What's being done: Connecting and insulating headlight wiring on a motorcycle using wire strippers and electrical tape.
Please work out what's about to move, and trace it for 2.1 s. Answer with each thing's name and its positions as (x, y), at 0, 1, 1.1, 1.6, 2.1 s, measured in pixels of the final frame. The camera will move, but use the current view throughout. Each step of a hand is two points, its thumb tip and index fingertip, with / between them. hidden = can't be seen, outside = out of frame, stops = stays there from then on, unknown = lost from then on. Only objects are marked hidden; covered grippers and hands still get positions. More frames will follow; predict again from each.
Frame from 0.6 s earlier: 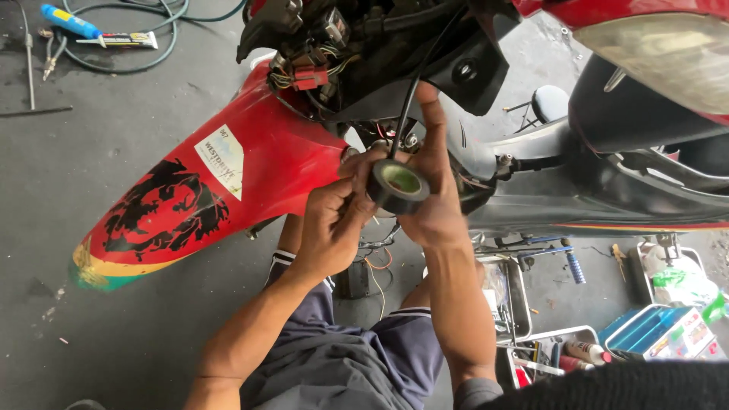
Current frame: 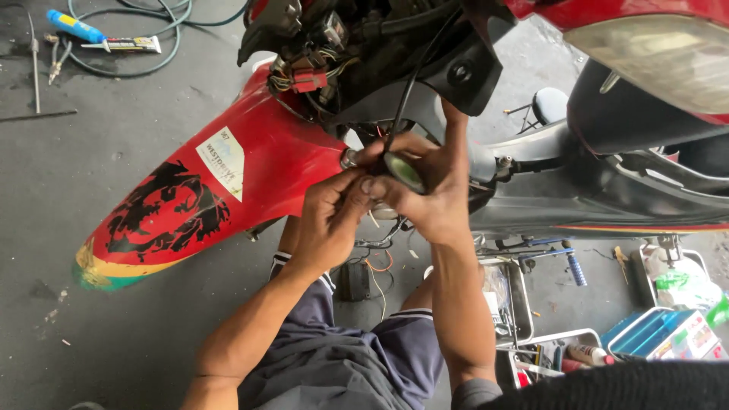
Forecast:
black electrical tape roll: (401, 174) (398, 162) (398, 151) (403, 155) hidden
left hand: (369, 176)/(382, 199) (366, 187)/(366, 210) (361, 183)/(376, 200) (361, 177)/(376, 191) (376, 154)/(374, 134)
right hand: (368, 190)/(442, 85) (391, 183)/(413, 96) (421, 148)/(452, 98) (387, 172)/(438, 92) (397, 141)/(387, 132)

